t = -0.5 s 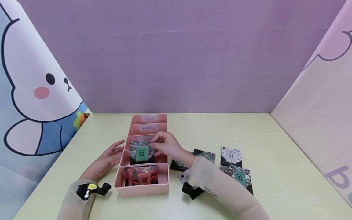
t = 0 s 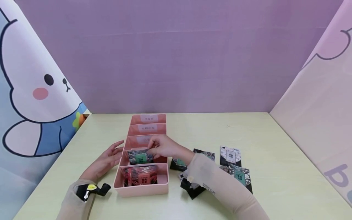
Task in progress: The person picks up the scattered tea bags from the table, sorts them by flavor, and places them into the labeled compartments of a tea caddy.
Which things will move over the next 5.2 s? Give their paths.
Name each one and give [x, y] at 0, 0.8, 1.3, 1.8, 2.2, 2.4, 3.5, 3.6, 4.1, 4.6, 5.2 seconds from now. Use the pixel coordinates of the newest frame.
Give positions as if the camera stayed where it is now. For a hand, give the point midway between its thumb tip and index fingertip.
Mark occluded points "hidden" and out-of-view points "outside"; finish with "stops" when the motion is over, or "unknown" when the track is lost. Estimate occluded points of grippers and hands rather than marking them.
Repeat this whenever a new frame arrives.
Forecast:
right hand: [147, 152] [146, 152] [151, 145] [162, 140] [171, 137] [173, 136] [180, 148] [180, 149] [180, 154] [179, 155] [180, 150]

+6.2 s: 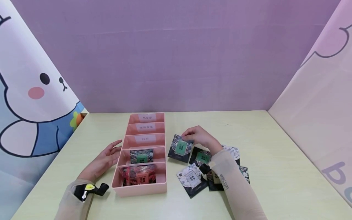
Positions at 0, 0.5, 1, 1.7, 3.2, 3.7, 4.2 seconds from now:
green-label black tea bag: [180, 149] [181, 147] [181, 143] [181, 141] [169, 136] [160, 141] [152, 143]
right hand: [181, 138] [181, 136] [182, 133] [182, 130] [169, 124] [159, 129] [151, 132]

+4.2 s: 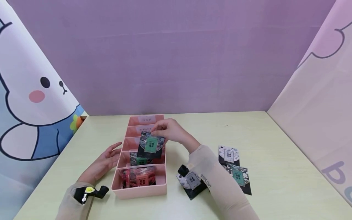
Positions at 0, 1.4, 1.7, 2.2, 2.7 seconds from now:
green-label black tea bag: [151, 145] [144, 159] [140, 159] stops
right hand: [150, 134] [140, 155] [140, 154] [143, 149] [150, 144]

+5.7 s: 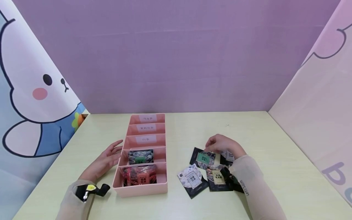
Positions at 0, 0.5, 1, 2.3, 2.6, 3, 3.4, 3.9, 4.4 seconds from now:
green-label black tea bag: [203, 158] [203, 159] [204, 157] [201, 149] [201, 146] [200, 145] [197, 142] [192, 138] [183, 138]
right hand: [204, 149] [204, 155] [205, 151] [203, 136] [203, 134] [203, 132] [199, 128] [192, 125] [182, 123]

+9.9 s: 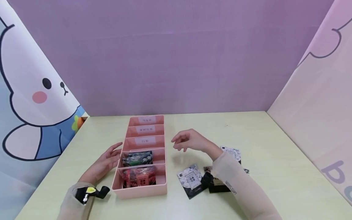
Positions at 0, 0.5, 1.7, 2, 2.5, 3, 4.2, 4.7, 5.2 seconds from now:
white and black tea bag: [232, 155] [232, 155] [232, 155] [232, 155] [232, 155] [232, 155] [229, 157] [227, 154] [226, 150]

